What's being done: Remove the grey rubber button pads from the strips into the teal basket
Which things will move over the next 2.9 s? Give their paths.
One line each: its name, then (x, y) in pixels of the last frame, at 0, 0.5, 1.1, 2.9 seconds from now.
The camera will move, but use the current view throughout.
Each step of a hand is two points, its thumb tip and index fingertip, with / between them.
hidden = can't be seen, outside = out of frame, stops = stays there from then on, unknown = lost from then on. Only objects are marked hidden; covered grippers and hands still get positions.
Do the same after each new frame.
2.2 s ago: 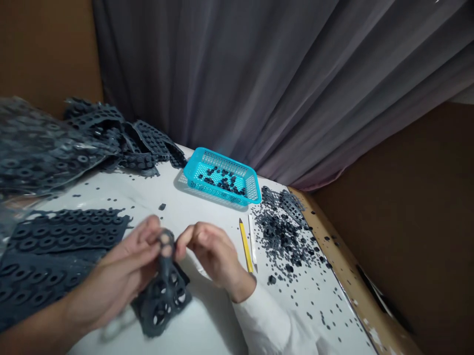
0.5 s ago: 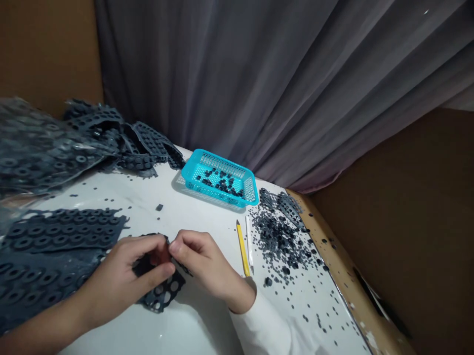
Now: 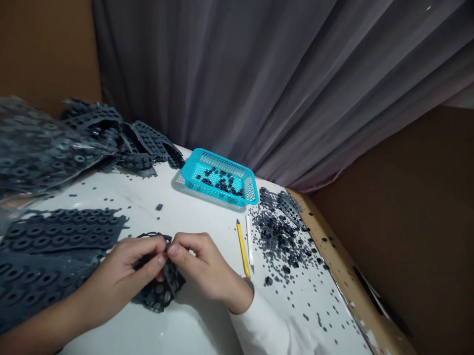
perforated grey rubber strip, nearly empty: (161, 279) (160, 279) (160, 279) (160, 265)
left hand: (167, 251)/(156, 276) (172, 250)/(157, 277) (166, 251)/(147, 277) (159, 247)/(149, 247)
right hand: (166, 247)/(180, 267) (163, 254)/(183, 263) (165, 250)/(180, 263) (176, 241)/(189, 257)

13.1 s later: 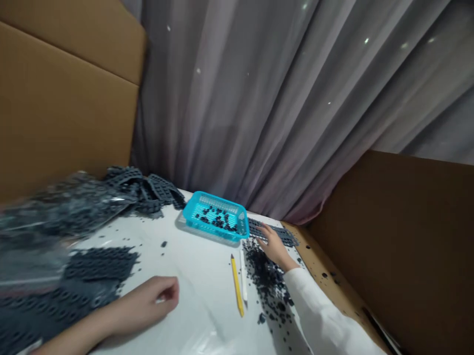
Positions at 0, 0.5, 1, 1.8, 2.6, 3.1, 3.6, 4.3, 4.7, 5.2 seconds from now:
grey rubber strip with button pads: (100, 263) (76, 288) (94, 246) (166, 287) (164, 300) (163, 306) (164, 303) (173, 307) (162, 288) (166, 305)
left hand: (173, 302)/(171, 309) (67, 332)/(101, 302) (93, 268)/(85, 252) (175, 287)/(175, 263) (176, 282)/(177, 282) (179, 290)/(175, 294) (180, 283)/(180, 294) (178, 280)/(177, 290) (156, 260)/(141, 276) (175, 309)/(173, 302)
right hand: (257, 239)/(254, 228) outside/(151, 329) outside/(134, 313) (183, 303)/(187, 282) (176, 304)/(185, 295) (173, 306)/(178, 324) (181, 293)/(182, 312) (204, 289)/(198, 296) (199, 302)/(201, 312) (175, 316)/(186, 321)

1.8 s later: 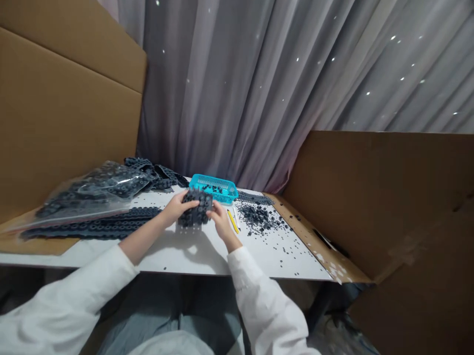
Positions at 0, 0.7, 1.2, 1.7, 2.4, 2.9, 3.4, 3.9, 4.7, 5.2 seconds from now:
grey rubber strip with button pads: (195, 208) (191, 228) (191, 229) (192, 226) (198, 227) (190, 216) (195, 222) (196, 223) (193, 226) (192, 225)
left hand: (202, 200)/(198, 196) (196, 219)/(196, 221) (199, 221)/(197, 225) (199, 216)/(200, 223) (198, 212)/(198, 220) (184, 201)/(177, 210) (201, 219)/(198, 223) (201, 224)/(197, 227) (200, 217)/(202, 222) (198, 216)/(200, 221)
right hand: (207, 208)/(206, 203) (199, 224)/(203, 222) (198, 225)/(202, 233) (202, 216)/(204, 226) (215, 211)/(212, 218) (214, 217)/(215, 223) (201, 224)/(207, 227) (196, 227)/(201, 233) (202, 216)/(207, 224) (204, 214)/(210, 226)

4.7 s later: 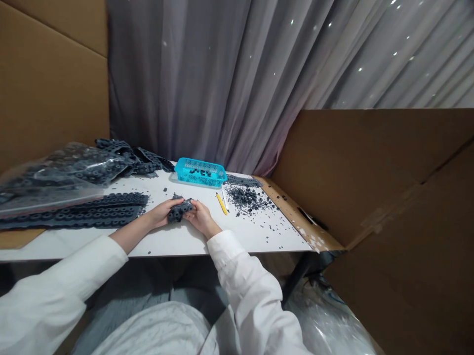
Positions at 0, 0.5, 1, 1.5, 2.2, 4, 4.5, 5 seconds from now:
left hand: (186, 201)/(189, 205) (184, 199)/(187, 204) (189, 206)/(185, 211) (187, 205)/(181, 212) (187, 206)/(186, 209) (169, 190)/(173, 192) unknown
right hand: (188, 199)/(195, 207) (191, 197)/(197, 208) (192, 201)/(192, 214) (179, 213)/(191, 215) (180, 212)/(192, 215) unknown

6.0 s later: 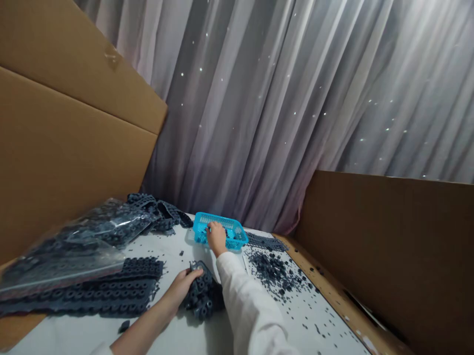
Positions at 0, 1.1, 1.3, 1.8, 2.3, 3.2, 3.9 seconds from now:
grey rubber strip with button pads: (202, 292) (204, 289) (200, 285) (198, 287) (201, 279) (203, 285) (207, 249)
teal plastic basket: (220, 232) (218, 255) (237, 275) stops
left hand: (205, 269)/(203, 272) (204, 263)/(202, 269) (205, 265)/(202, 269) (201, 262)/(203, 268) (206, 277)/(202, 265) (211, 283)/(206, 278) (227, 216)/(225, 216)
right hand: (207, 231)/(207, 230) (222, 261)/(220, 251) (206, 277)/(208, 266) (204, 285)/(206, 276) (216, 275)/(218, 274) (203, 290)/(211, 291) (224, 227)/(231, 229)

